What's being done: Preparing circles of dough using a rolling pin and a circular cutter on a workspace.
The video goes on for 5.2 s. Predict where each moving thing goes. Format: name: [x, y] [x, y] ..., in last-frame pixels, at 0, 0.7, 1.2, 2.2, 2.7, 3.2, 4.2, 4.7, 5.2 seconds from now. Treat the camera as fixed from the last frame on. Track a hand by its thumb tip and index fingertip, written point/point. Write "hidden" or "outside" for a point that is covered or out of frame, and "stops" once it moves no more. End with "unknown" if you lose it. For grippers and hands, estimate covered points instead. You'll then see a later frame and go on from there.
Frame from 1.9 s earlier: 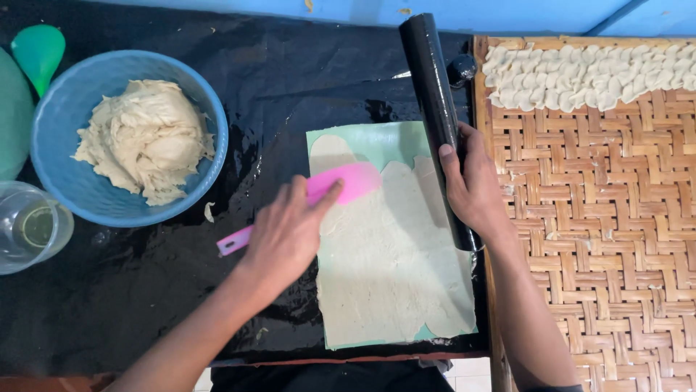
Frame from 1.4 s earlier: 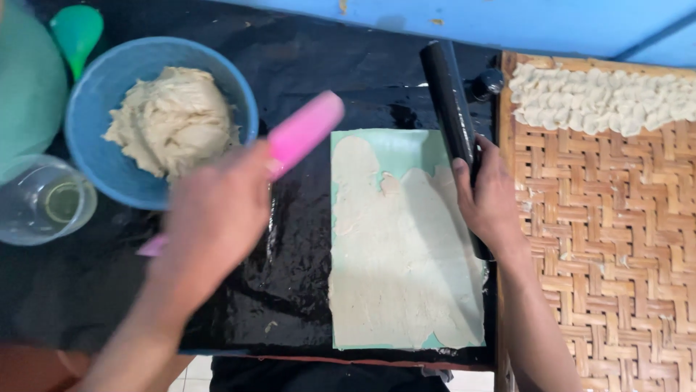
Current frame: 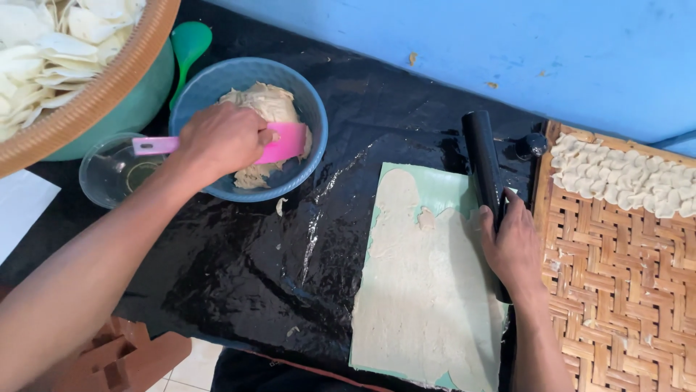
pink spatula: [226, 144] [367, 223] [355, 219] [243, 156] [236, 148] stops
black rolling pin: [492, 205] [503, 205] [505, 206] [472, 218] [429, 221] [428, 208] [410, 236] [414, 209] [407, 228]
left hand: [271, 139]/[260, 145] [371, 215]/[367, 219] [359, 224]/[382, 199] [255, 168]/[263, 131] [394, 220]/[414, 193] [413, 208]/[412, 169] [382, 248]/[394, 220] [422, 195]/[412, 159] [394, 241]/[403, 203]
right hand: [484, 209]/[509, 189] [497, 216]/[521, 200] [500, 219]/[524, 204] [470, 235]/[499, 199] [425, 240]/[446, 203] [444, 214]/[464, 181] [439, 248]/[459, 222] [443, 195]/[459, 163] [431, 249]/[455, 213]

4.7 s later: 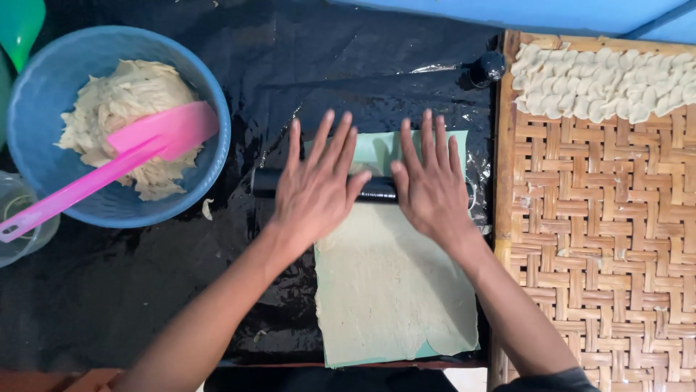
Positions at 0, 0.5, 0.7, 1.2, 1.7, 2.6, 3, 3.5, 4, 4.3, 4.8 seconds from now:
black rolling pin: [363, 188] [358, 214] [360, 209] [363, 166] [367, 148] [348, 166] [354, 134] [353, 129] [355, 163] [363, 194] [278, 189]
left hand: [368, 173]/[350, 129] [346, 232]/[347, 189] [347, 226]/[347, 186] [368, 134]/[357, 89] [366, 144]/[352, 121] [348, 175]/[324, 124] [344, 99]/[314, 61] [341, 154]/[328, 112] [363, 209]/[348, 157] [347, 216]/[345, 182] [282, 239]/[248, 209]
right hand: [394, 165]/[406, 122] [390, 230]/[410, 184] [391, 221]/[418, 175] [405, 123]/[422, 84] [434, 61]/[447, 40] [389, 159]/[408, 116] [391, 88]/[402, 55] [418, 60]/[415, 44] [402, 142]/[415, 95] [461, 163]/[468, 125] [409, 138]/[412, 131]

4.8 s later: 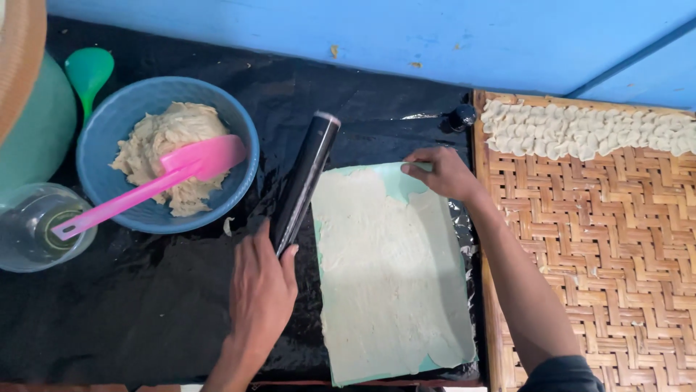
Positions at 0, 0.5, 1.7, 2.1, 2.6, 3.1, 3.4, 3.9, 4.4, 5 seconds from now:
pink spatula: [157, 186] [157, 186] [158, 177] [174, 158] [167, 173] [170, 195] [320, 238] [343, 235] [340, 228] [351, 252]
black rolling pin: [291, 207] [263, 207] stops
green sheet covered with flattened dough: [391, 270] [372, 258] [370, 256] [370, 256] [370, 256] [370, 256] [370, 256] [377, 256] stops
left hand: [294, 248]/[266, 221] [269, 233]/[240, 206] [191, 168]/[190, 178] [211, 146]/[208, 155] [196, 166]/[182, 169] [188, 195]/[186, 180] [320, 251]/[321, 238] [336, 254]/[365, 215] [341, 245]/[365, 212] [352, 266]/[373, 222]
right hand: [403, 169]/[406, 164] [419, 167]/[424, 161] [257, 160]/[267, 128] [255, 159]/[263, 125] [255, 163]/[260, 127] [322, 164]/[316, 140] [454, 160]/[452, 148] [444, 179]/[440, 170] stops

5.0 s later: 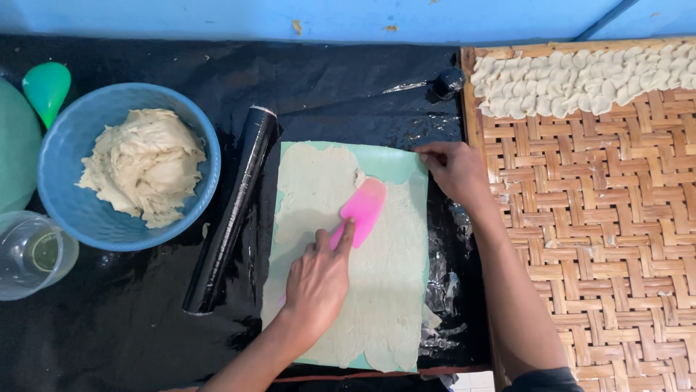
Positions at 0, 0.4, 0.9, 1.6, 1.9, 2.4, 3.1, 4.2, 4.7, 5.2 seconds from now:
pink spatula: [327, 247] [324, 249] [172, 227] [137, 205] stops
black rolling pin: [232, 210] [232, 210] [232, 210] [236, 210] [278, 211] [347, 205] [349, 195] [348, 174] [343, 148] [341, 170]
green sheet covered with flattened dough: [348, 255] [349, 256] [344, 261] [341, 276] [342, 276] [329, 260] stops
left hand: [326, 264]/[344, 214] [322, 265]/[340, 220] [175, 237]/[160, 183] [234, 246]/[200, 216] [266, 253]/[240, 209] [303, 214]/[325, 184] [350, 177]/[335, 135] [349, 136]/[327, 95] [333, 168]/[329, 127] [329, 190]/[322, 154]
right hand: [425, 157]/[418, 147] [427, 158]/[419, 149] [421, 156]/[413, 149] [410, 169]/[393, 160] [408, 167]/[393, 160] [391, 207]/[400, 171] [391, 168]/[410, 131] [384, 127]/[401, 95] [408, 72]/[411, 59] [369, 144]/[372, 115]

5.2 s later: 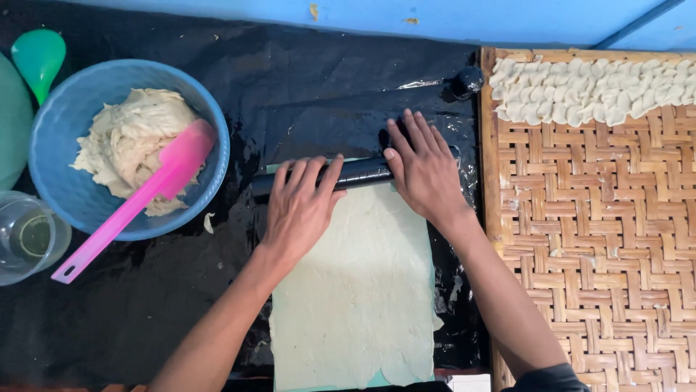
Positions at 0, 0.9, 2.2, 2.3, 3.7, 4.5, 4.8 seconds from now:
black rolling pin: [355, 172] [365, 196] [380, 183] [385, 189] [338, 168] [339, 162] [367, 182]
left hand: [344, 195]/[339, 157] [330, 229]/[346, 189] [358, 239]/[363, 196] [362, 247]/[371, 204] [322, 199]/[310, 160] [333, 208]/[314, 170] [349, 230]/[332, 191]
right hand: [389, 149]/[394, 118] [405, 196]/[418, 153] [405, 163]/[402, 122] [412, 171]/[410, 130] [346, 135]/[354, 95] [409, 132]/[410, 98] [391, 136]/[388, 102]

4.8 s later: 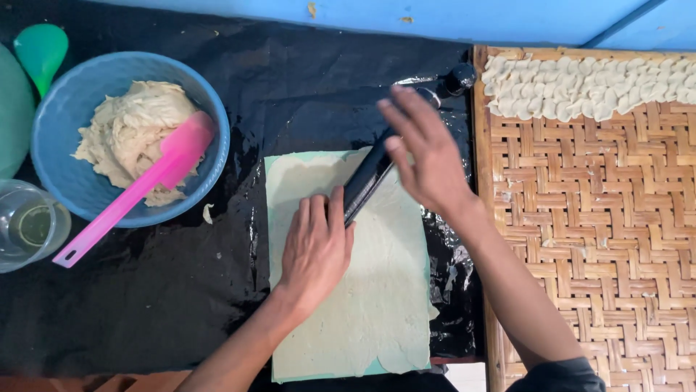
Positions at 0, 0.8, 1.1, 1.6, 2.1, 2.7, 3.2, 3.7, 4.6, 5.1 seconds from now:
pink spatula: [139, 188] [139, 188] [139, 188] [139, 188] [139, 188] [139, 188] [139, 188] [139, 188] [126, 189] [321, 156]
black rolling pin: [370, 176] [403, 174] [379, 208] [377, 179] [380, 189] [379, 197] [380, 162] [372, 125] [362, 124] [368, 126]
left hand: [351, 224]/[335, 186] [363, 208]/[373, 166] [325, 214]/[355, 186] [399, 176]/[384, 127] [399, 197]/[382, 144] [379, 214]/[378, 172] [394, 156]/[380, 111] [357, 144]/[358, 105] [127, 200]/[120, 195] [328, 163]/[346, 147]
right hand: [395, 131]/[392, 97] [445, 177]/[461, 132] [414, 235]/[422, 201] [417, 171]/[437, 139] [415, 207]/[439, 169] [415, 216]/[439, 176] [425, 136]/[440, 107] [442, 93]/[439, 87] [413, 150]/[420, 106] [416, 154]/[431, 103]

